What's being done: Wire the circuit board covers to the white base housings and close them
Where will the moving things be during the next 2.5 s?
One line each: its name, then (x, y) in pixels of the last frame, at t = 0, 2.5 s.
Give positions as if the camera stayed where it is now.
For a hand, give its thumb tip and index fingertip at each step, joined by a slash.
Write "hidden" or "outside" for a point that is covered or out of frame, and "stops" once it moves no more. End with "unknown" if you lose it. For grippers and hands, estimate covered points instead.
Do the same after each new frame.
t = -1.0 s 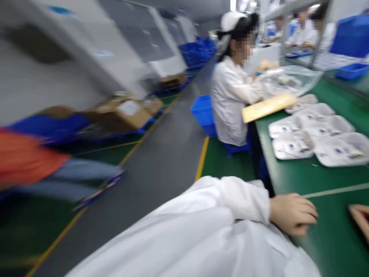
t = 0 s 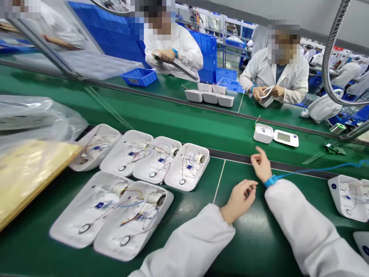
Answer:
white display cover with green circuit board: (286, 138) (242, 236)
right hand: (253, 156)/(256, 148) (234, 200)/(240, 204)

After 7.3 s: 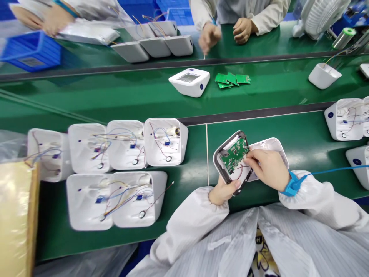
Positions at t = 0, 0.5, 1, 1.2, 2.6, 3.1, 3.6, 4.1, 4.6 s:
white display cover with green circuit board: (234, 161) (234, 161) (238, 163) (247, 165) (245, 146) (245, 146) (245, 146) (250, 147) (253, 147)
right hand: (244, 159)/(246, 162) (245, 156)/(247, 152) (245, 162)/(245, 133) (254, 161)/(257, 149) (253, 145)/(254, 150) (255, 146)/(256, 152) (252, 145)/(254, 149) (253, 165)/(255, 162) (259, 159)/(257, 160)

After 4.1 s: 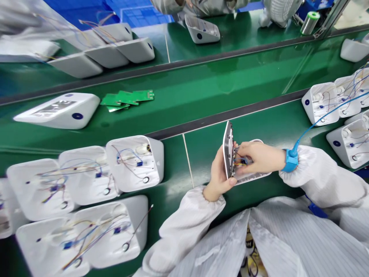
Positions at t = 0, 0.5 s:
right hand: (236, 169)/(239, 165) (243, 161)/(242, 162)

